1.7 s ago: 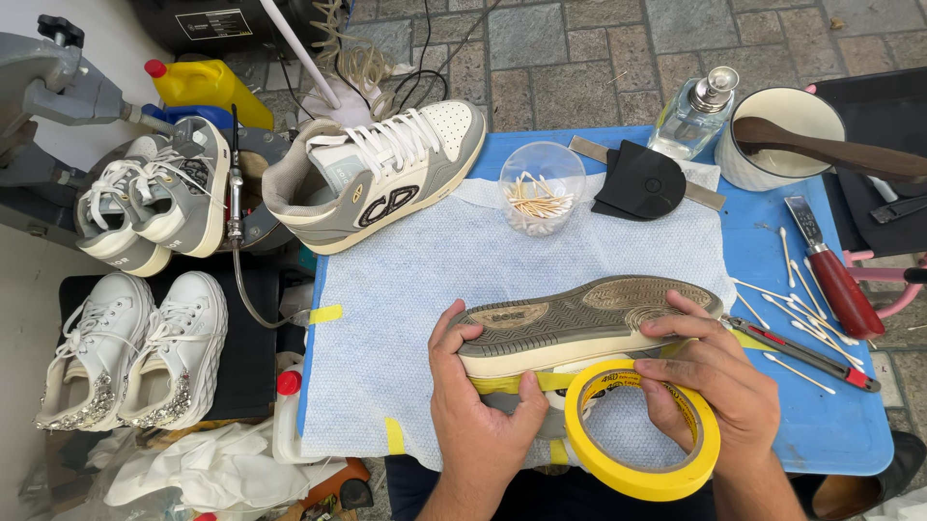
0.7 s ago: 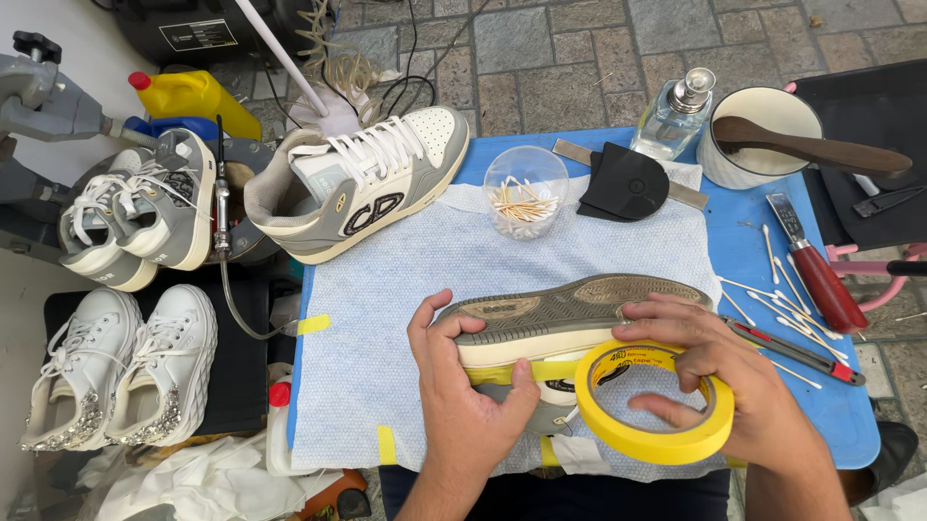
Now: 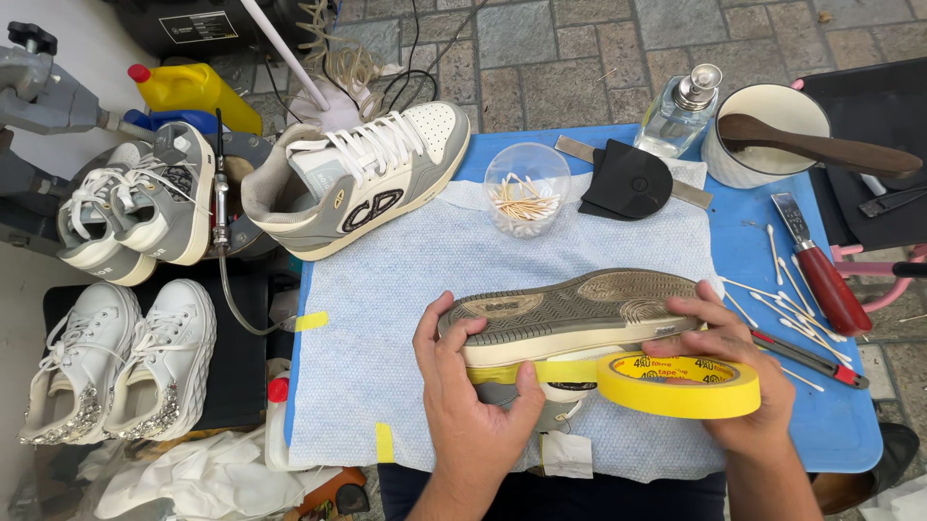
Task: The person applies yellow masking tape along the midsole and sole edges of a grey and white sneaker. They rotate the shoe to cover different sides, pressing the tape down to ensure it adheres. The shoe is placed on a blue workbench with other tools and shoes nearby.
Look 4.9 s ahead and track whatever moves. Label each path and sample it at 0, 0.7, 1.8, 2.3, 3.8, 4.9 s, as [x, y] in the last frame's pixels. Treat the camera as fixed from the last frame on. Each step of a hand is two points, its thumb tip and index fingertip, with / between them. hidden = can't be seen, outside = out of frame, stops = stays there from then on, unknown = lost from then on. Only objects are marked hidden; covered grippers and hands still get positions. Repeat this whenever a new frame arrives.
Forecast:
yellow masking tape roll: [678, 385] [683, 414] [681, 403] [695, 398] [727, 413] [722, 418]
left hand: [527, 367]/[476, 318] [541, 388]/[474, 327] [546, 381]/[479, 337] [545, 381]/[477, 340] [553, 392]/[471, 337] [556, 383]/[514, 343]
right hand: [660, 382]/[683, 334] [672, 401]/[707, 370] [678, 396]/[711, 363] [699, 378]/[732, 352] [721, 396]/[736, 364] [724, 402]/[734, 375]

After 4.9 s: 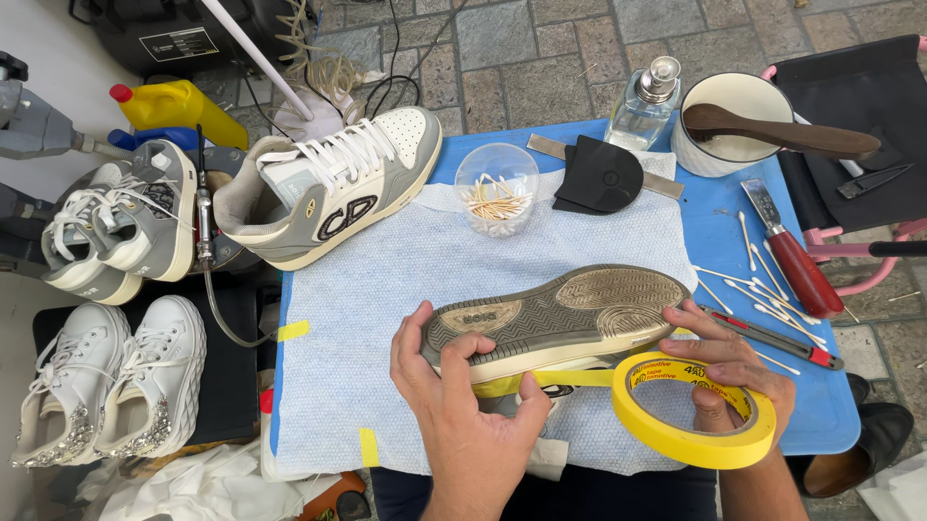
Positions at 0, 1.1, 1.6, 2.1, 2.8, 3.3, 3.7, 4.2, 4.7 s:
yellow masking tape roll: [694, 410] [684, 395] [671, 395] [666, 403] [665, 408] [667, 409] [669, 409] [698, 400] [699, 390]
left hand: [529, 382]/[484, 344] [549, 378]/[516, 333] [551, 365]/[513, 329] [561, 367]/[510, 330] [575, 358]/[513, 332] [588, 363]/[558, 333] [586, 355]/[550, 334] [582, 354]/[548, 333] [587, 352]/[542, 324]
right hand: [694, 394]/[705, 366] [695, 394]/[704, 355] [679, 395]/[697, 358] [679, 402]/[701, 365] [680, 406]/[705, 376] [676, 401]/[707, 368] [672, 373]/[705, 373] [714, 373]/[751, 375] [715, 359]/[753, 364]

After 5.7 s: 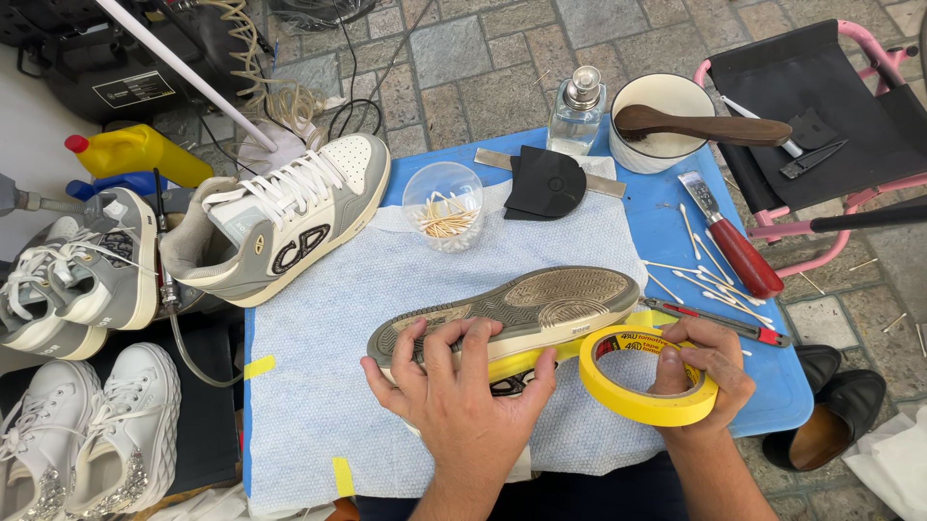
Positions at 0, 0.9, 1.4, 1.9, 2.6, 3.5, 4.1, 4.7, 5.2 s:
yellow masking tape roll: [647, 375] [650, 389] [659, 376] [661, 376] [657, 376] [661, 379] [638, 380] [668, 372] [677, 332]
left hand: [545, 355]/[493, 331] [566, 356]/[550, 313] [568, 356]/[549, 321] [569, 357]/[551, 321] [573, 351]/[548, 322] [590, 344]/[544, 323] [584, 335]/[540, 319] [571, 317]/[528, 299] [531, 326]/[517, 283]
right hand: [668, 345]/[699, 355] [645, 347]/[699, 336] [670, 339]/[701, 336] [671, 343]/[696, 344] [674, 342]/[699, 348] [654, 432]/[676, 361] [612, 420]/[621, 384] [630, 424]/[648, 387] [658, 390]/[659, 355]

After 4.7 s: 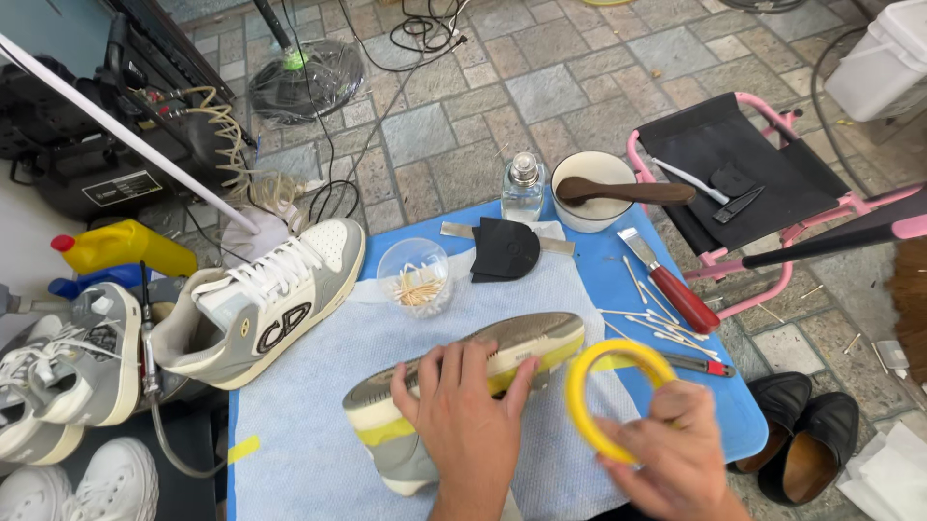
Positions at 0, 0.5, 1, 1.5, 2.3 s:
grey and white sneaker: [459, 385] [462, 386] [462, 380] [463, 368] [399, 420]
yellow masking tape roll: [623, 401] [633, 362] [627, 353] [630, 351] [563, 298]
left hand: [532, 357]/[492, 343] [496, 368]/[481, 329] [492, 376]/[481, 330] [507, 407]/[473, 311] [427, 473]/[433, 380]
right hand: [594, 454]/[606, 417] [622, 420]/[619, 386] [548, 391]/[537, 358] [631, 369]/[620, 346] [589, 340]/[582, 322]

